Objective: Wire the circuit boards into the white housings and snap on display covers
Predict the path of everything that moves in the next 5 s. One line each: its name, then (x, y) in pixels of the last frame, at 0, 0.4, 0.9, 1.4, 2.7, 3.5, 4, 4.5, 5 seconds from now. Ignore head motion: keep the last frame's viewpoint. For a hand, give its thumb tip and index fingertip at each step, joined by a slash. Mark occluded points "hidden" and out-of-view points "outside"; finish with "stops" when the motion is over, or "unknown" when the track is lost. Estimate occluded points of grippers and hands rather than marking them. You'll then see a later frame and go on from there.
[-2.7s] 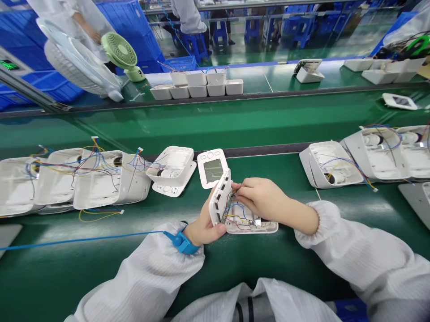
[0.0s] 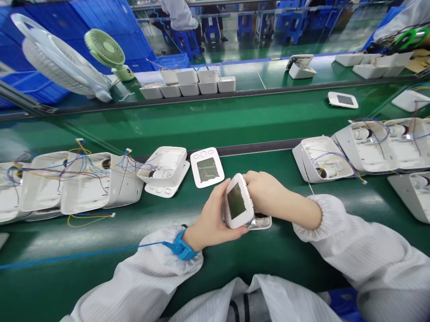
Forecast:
white display cover with circuit board: (238, 201) (247, 206) (247, 213) (247, 211) (216, 211) (221, 203) (213, 173) (206, 189) (205, 188)
white housing with wires: (255, 220) (248, 221) (248, 227) (248, 226) (217, 191) (215, 184) (217, 185) (207, 201) (205, 200)
left hand: (245, 231)/(230, 181) (247, 243)/(250, 188) (244, 238)/(251, 197) (250, 245)/(247, 191) (224, 198)/(226, 198) (218, 189)/(224, 181) (196, 179)/(206, 168) (232, 211)/(214, 177) (233, 203)/(214, 180)
right hand: (242, 198)/(242, 199) (246, 187)/(244, 189) (233, 178)/(234, 183) (234, 179)/(233, 184) (236, 179)/(235, 176) (234, 178)/(234, 170) (236, 188)/(228, 169) (229, 206)/(220, 185) (230, 199)/(220, 182)

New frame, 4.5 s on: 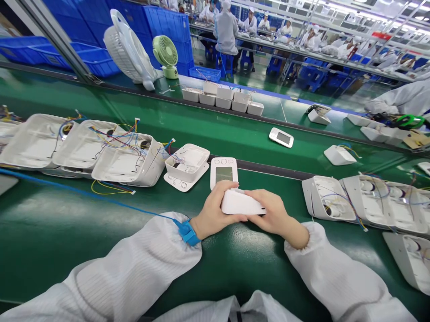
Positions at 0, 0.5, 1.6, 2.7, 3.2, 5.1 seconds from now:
white display cover with circuit board: (243, 193) (244, 192) (123, 106) stops
white housing with wires: (243, 204) (242, 202) (127, 116) stops
white display cover with circuit board: (282, 138) (282, 138) (252, 131) (217, 188) (227, 192) (213, 192)
left hand: (248, 220)/(238, 185) (251, 214)/(237, 187) (249, 217)/(252, 214) (237, 193)/(240, 188) (240, 197)/(246, 182) (235, 208)/(242, 184)
right hand: (245, 216)/(242, 194) (248, 209)/(245, 191) (246, 142)/(249, 135) unknown

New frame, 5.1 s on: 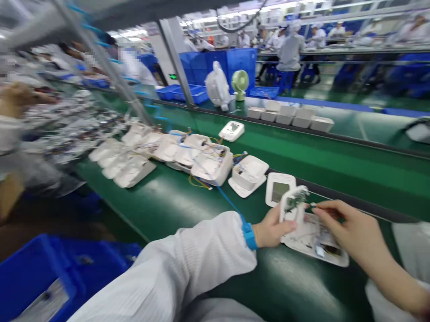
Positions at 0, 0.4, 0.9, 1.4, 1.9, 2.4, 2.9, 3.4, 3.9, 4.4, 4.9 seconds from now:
white display cover with circuit board: (293, 208) (305, 219) (302, 219) (303, 221) (302, 221) (303, 221) (302, 221) stops
left hand: (309, 233)/(314, 210) (308, 235)/(319, 219) (313, 232)/(319, 218) (313, 231)/(323, 218) (312, 231)/(321, 217) (314, 232)/(322, 218) (312, 234)/(323, 216) (312, 239)/(322, 228) (313, 239)/(319, 232) (315, 238)/(318, 237) (319, 241)/(324, 233)
right hand: (326, 215)/(326, 215) (325, 217)/(326, 219) (315, 217)/(314, 222) (314, 217)/(314, 221) (317, 220)/(313, 221) (317, 217)/(315, 221) (319, 220)/(316, 223) stops

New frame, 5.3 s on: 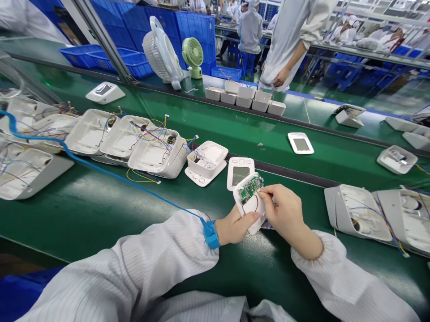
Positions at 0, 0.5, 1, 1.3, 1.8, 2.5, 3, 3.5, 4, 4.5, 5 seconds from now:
white display cover with circuit board: (250, 201) (256, 187) (254, 187) (254, 195) (249, 188) (251, 189) (255, 192) (260, 196) (260, 202) (260, 209) (261, 209)
white display cover with circuit board: (300, 143) (300, 143) (300, 143) (300, 143) (300, 143) (300, 143) (300, 143) (300, 143) (300, 143) (219, 122) (238, 146)
left hand: (260, 212)/(263, 207) (230, 184)/(250, 175) (257, 211)/(253, 171) (260, 226)/(258, 177) (253, 217)/(253, 175) (252, 217)/(255, 176) (257, 216)/(260, 177) (261, 221)/(264, 180) (261, 233)/(266, 185) (260, 254)/(268, 188) (261, 243)/(270, 188)
right hand: (263, 192)/(261, 196) (270, 191)/(268, 194) (268, 189)/(269, 187) (266, 202)/(263, 202) (254, 197)/(255, 198) (255, 196)/(252, 197) (256, 195)/(254, 199) (255, 196)/(256, 199) (254, 148)/(256, 148) (226, 128)/(233, 128) (245, 151)/(243, 147)

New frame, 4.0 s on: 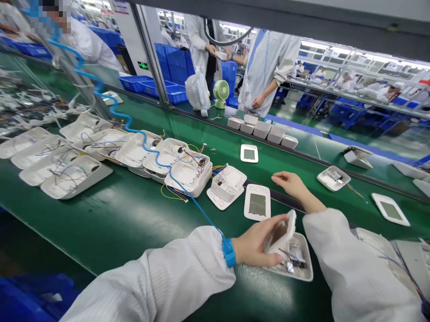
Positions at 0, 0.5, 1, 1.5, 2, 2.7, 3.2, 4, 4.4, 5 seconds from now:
white display cover with circuit board: (282, 233) (268, 232) (273, 233) (289, 232) (328, 241) (344, 259) (335, 264) (319, 261) (313, 261) (308, 251)
white housing with wires: (292, 258) (292, 258) (292, 258) (292, 258) (292, 258) (292, 258) (292, 258) (294, 235) (294, 235) (293, 225)
white display cover with circuit board: (249, 153) (244, 151) (261, 176) (254, 195) stops
left hand: (284, 268)/(287, 217) (281, 292)/(289, 220) (283, 279)/(291, 221) (283, 268)/(289, 217) (283, 264)/(289, 220) (289, 273)/(298, 229) (288, 293)/(299, 240) (286, 237)/(285, 228) (285, 237)/(289, 231) (281, 231)/(285, 224)
right hand: (273, 178)/(273, 177) (245, 154)/(251, 154) (266, 180)/(264, 176) (284, 205)/(283, 212) (292, 257)/(288, 258) (290, 245)/(284, 243) (298, 225)/(293, 221) (297, 227)/(291, 223) (293, 228)/(289, 219) (296, 226)/(290, 215)

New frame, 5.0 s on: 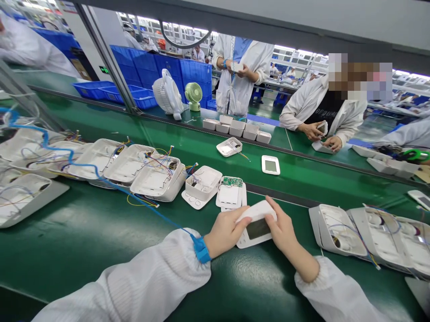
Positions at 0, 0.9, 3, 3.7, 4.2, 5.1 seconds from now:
white display cover with circuit board: (257, 228) (254, 213) (274, 146) stops
white housing with wires: (256, 211) (259, 198) (271, 154) stops
white housing with wires: (229, 147) (229, 147) hidden hidden hidden (265, 244)
white display cover with circuit board: (271, 165) (271, 165) (274, 198) (274, 194) (284, 198) (234, 208)
left hand: (251, 219)/(256, 213) (242, 213)/(240, 193) unknown
right hand: (266, 212)/(262, 204) (262, 223)/(260, 209) (281, 205)/(278, 206) (279, 204)/(275, 205) (289, 201)/(284, 195) (246, 277)/(237, 253)

